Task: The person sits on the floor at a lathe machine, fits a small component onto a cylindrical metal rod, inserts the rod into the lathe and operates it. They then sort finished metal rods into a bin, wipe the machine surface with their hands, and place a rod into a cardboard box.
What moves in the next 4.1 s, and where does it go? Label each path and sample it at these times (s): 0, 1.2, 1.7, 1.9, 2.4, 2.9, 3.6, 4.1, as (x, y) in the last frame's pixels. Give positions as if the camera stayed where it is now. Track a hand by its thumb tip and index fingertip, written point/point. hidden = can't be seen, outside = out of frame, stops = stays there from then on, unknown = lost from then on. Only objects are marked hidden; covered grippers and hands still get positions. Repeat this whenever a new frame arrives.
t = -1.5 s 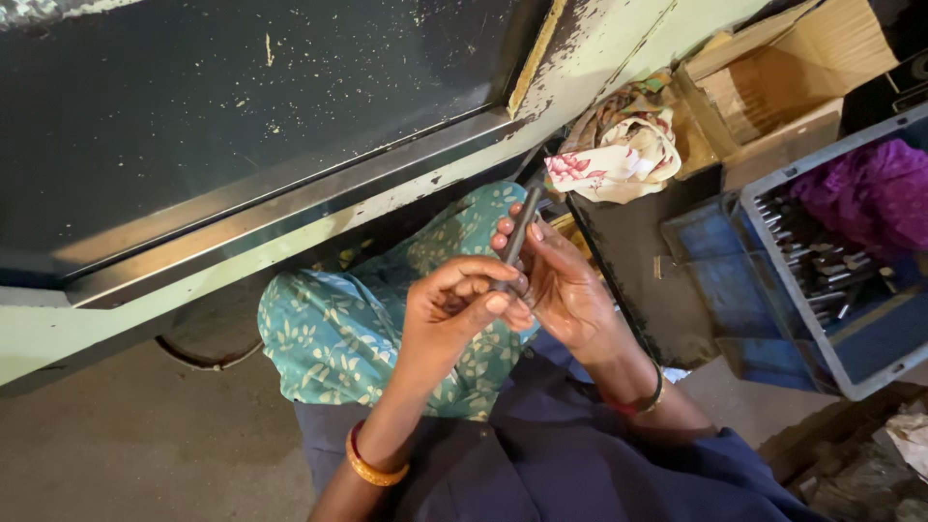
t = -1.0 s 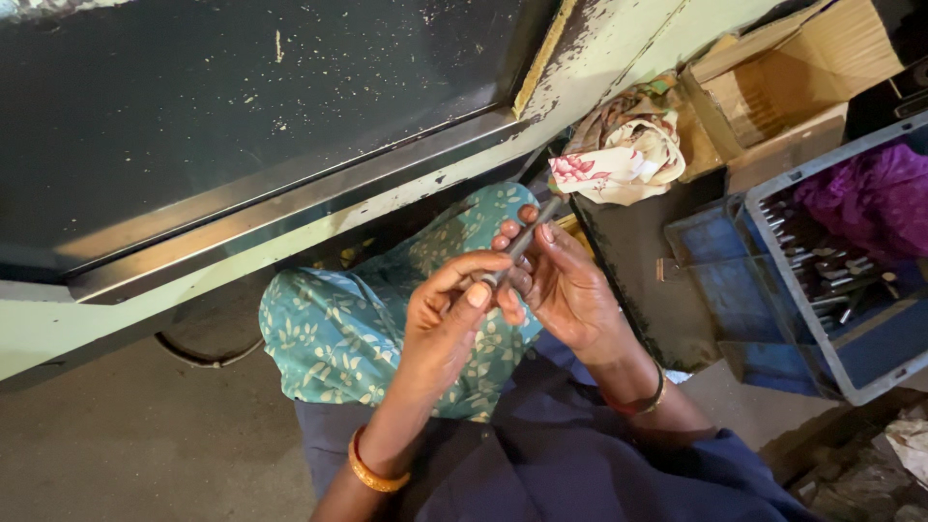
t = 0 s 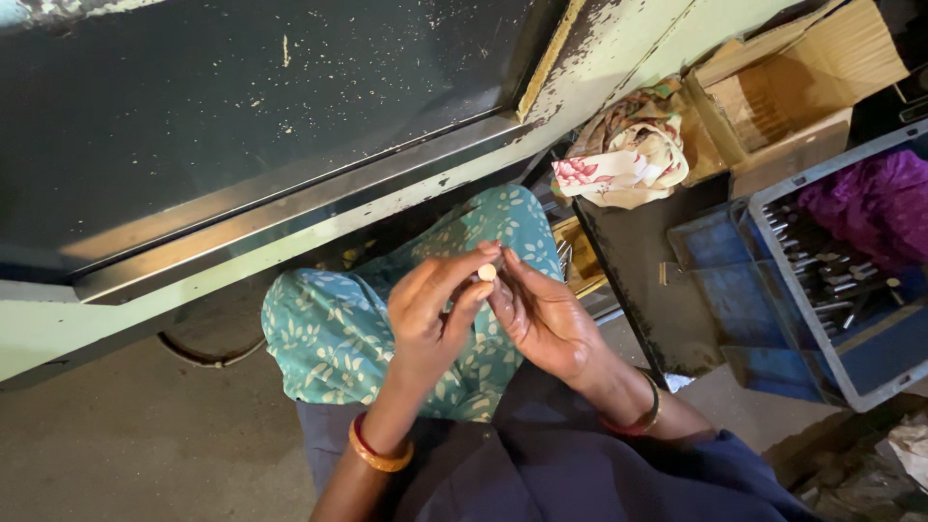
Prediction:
cylindrical metal rod: (489, 274) (515, 256) (529, 232) (523, 227) (503, 226) (506, 214) (508, 244) hidden
left hand: (492, 281)/(486, 254) (463, 310)/(452, 277) (459, 276)/(434, 247) (464, 254)/(449, 241) (459, 259)/(453, 248) (484, 268)/(451, 223) (475, 274)/(467, 242) (489, 271)/(484, 255)
right hand: (520, 253)/(499, 250) (539, 246)/(525, 237) (549, 231)/(540, 220) (548, 228)/(538, 212) (531, 225)/(519, 210) (536, 221)/(523, 205) (486, 250)/(475, 212) (465, 268)/(454, 216)

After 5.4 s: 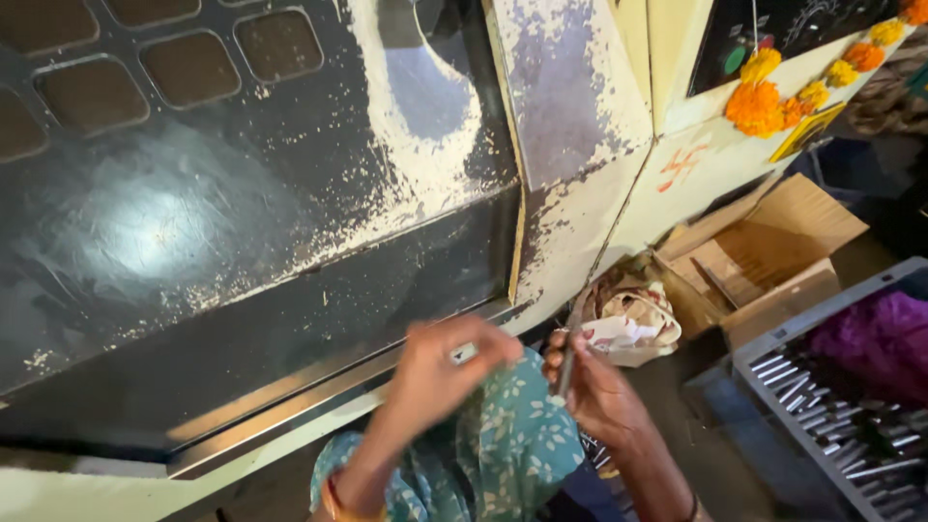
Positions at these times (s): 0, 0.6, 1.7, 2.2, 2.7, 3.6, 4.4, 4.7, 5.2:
cylindrical metal rod: (570, 355) (582, 340) (463, 345) (370, 279) (214, 128) (231, 72) (194, 37) (193, 68) (202, 71)
cylindrical metal rod: hidden hidden hidden (130, 76) (130, 76) (130, 76) (192, 35) (188, 55) (256, 92)
dark sliding lathe door with handle: (254, 196) (235, 173) (46, 217) (14, 225) outside stops
left hand: (513, 350)/(515, 343) outside (10, 81)/outside outside outside outside outside outside outside
right hand: (580, 339)/(557, 344) (603, 326)/(578, 329) (484, 332)/(460, 325) (382, 271)/(363, 270) (231, 132)/(222, 129) (204, 38)/(221, 83) (185, 0)/(164, 8) (207, 23)/(173, 22) (223, 34)/(256, 62)

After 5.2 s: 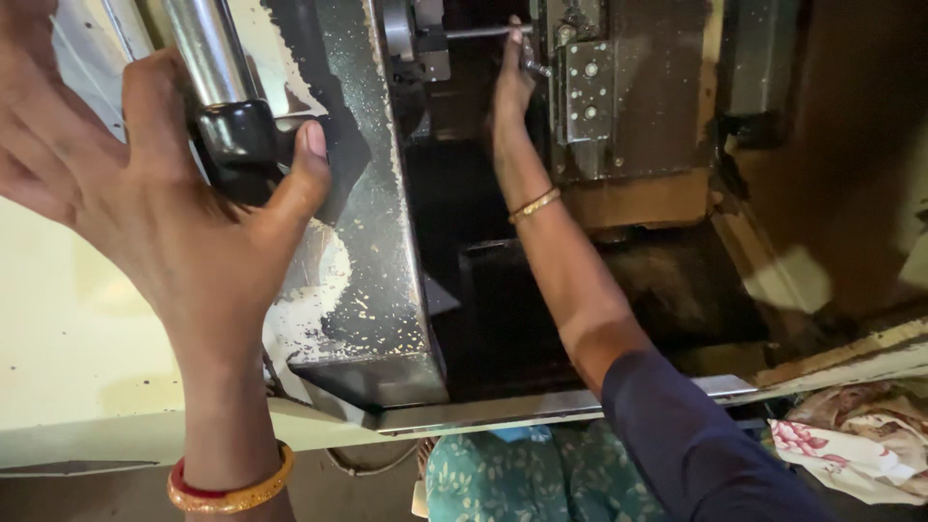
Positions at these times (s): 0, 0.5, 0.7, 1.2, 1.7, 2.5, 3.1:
cylindrical metal rod: (486, 30) (488, 33) (473, 35) (459, 34) stops
cylindrical metal rod: (536, 67) (539, 64) (514, 61) (488, 63) (489, 55) (498, 49) outside
dark sliding lathe door with handle: (355, 196) (355, 196) (355, 196) (355, 196) (355, 196) (355, 196) (287, 167)
left hand: (285, 172)/(180, 96) (283, 167)/(190, 119) (277, 169)/(181, 108) (273, 186)/(176, 130) (272, 159)/(171, 96) (298, 141)/(197, 78) (252, 115)/(205, 102)
right hand: outside/(517, 27) (525, 29)/(542, 3) (496, 33)/(492, 19) (461, 58)/(472, 30) (459, 37)/(470, 12) (444, 3)/(451, 2) (839, 225)/(838, 214)

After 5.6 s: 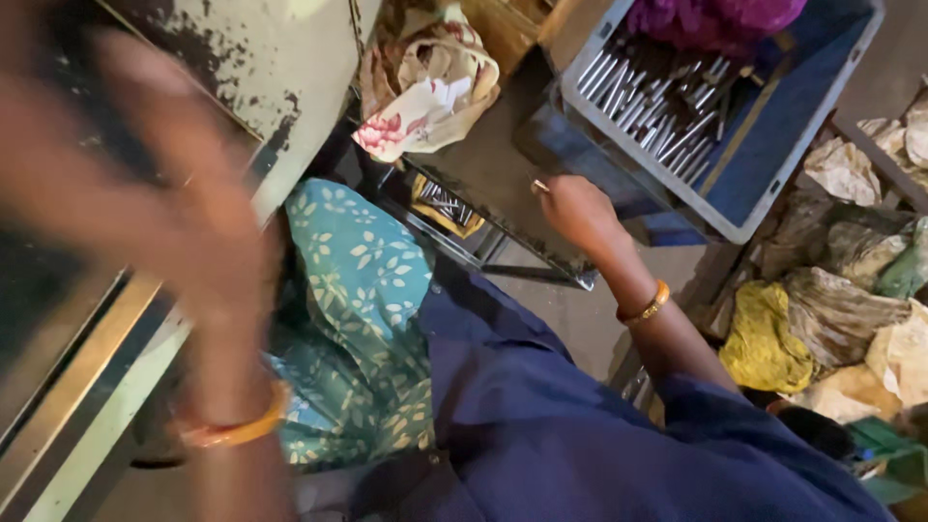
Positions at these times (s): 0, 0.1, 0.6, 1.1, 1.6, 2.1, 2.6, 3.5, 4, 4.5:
cylindrical metal rod: (542, 187) (548, 194) (533, 195) (472, 222) (485, 258) (478, 255) (422, 243) (433, 248) (430, 241) (430, 240)
small metal gauge: hidden hidden hidden (443, 220) (408, 243) (402, 242) (413, 240) (420, 238) stops
left hand: (260, 121)/(194, 41) (369, 158)/(339, 102) (445, 221)/(456, 216) (450, 209)/(460, 209) (387, 216)/(404, 247) (390, 213)/(400, 246) (400, 211)/(417, 233) (405, 205)/(421, 232) stops
right hand: (541, 192)/(549, 193) (547, 196)/(554, 195) (523, 200)/(529, 185) (464, 226)/(461, 207) (498, 204)/(473, 214) (468, 214)/(446, 221) (432, 250)/(428, 245) (442, 251)/(442, 261) (441, 246)/(439, 238) (440, 244)/(441, 241)

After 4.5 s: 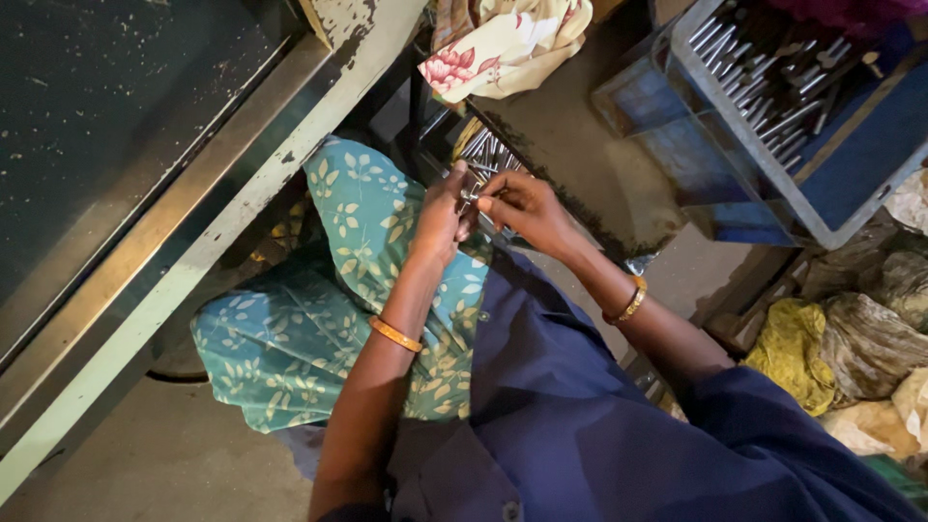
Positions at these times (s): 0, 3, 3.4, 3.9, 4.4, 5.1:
purple cloth: (834, 13) hidden (766, 43) (702, 139) (730, 79) (790, 116)
left hand: (458, 162)/(470, 194) (679, 157)/(708, 119) (669, 158)/(699, 124) (676, 148)/(699, 118) (671, 153)/(695, 122) (682, 145)/(696, 115)

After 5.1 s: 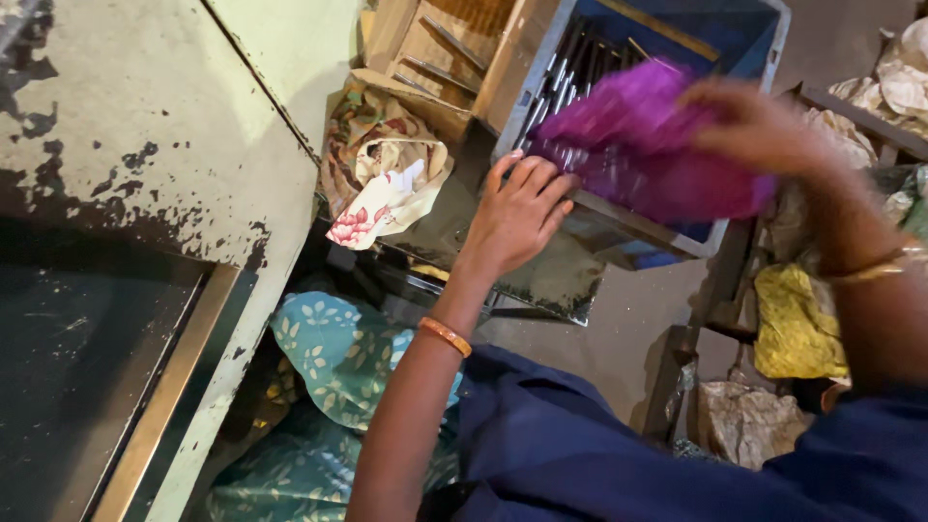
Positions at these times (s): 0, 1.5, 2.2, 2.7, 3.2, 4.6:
purple cloth: (655, 142) (589, 127) (599, 118) (591, 126) (584, 131) hidden
right hand: (695, 137)/(682, 107) (592, 143)/(571, 116) (607, 157)/(590, 129) (598, 126)/(581, 111) (585, 177)/(572, 163) unknown

